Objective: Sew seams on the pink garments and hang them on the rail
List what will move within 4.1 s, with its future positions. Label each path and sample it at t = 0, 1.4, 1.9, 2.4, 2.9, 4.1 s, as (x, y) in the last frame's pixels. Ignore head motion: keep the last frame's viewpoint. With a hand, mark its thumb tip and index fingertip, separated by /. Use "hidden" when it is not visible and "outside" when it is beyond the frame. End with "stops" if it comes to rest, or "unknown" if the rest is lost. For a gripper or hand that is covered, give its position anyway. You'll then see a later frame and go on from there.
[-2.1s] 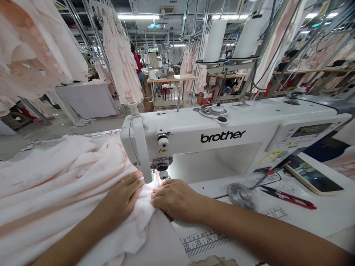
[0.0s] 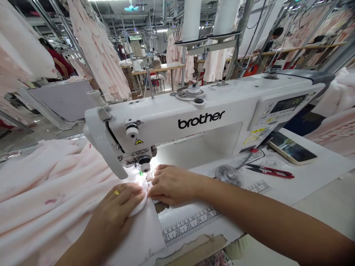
pink garment: (69, 196) (65, 192) (54, 194) (47, 195) (46, 201) (44, 197)
left hand: (132, 203)/(146, 196) (137, 190)/(145, 186) (133, 194)/(144, 192) (131, 187)/(139, 182) (135, 210)/(145, 205) (132, 193)/(138, 193)
right hand: (154, 197)/(155, 199) (151, 190)/(152, 190) (148, 191)/(147, 184) (149, 207)/(147, 200) (153, 243)/(153, 231) (150, 197)/(145, 194)

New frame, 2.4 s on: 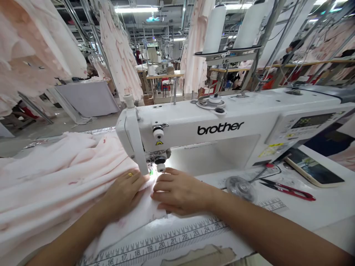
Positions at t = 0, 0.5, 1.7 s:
left hand: (141, 185)/(149, 182) (145, 208)/(155, 205) (143, 191)/(148, 192)
right hand: (158, 207)/(156, 200) (161, 243)/(160, 232) (160, 198)/(154, 193)

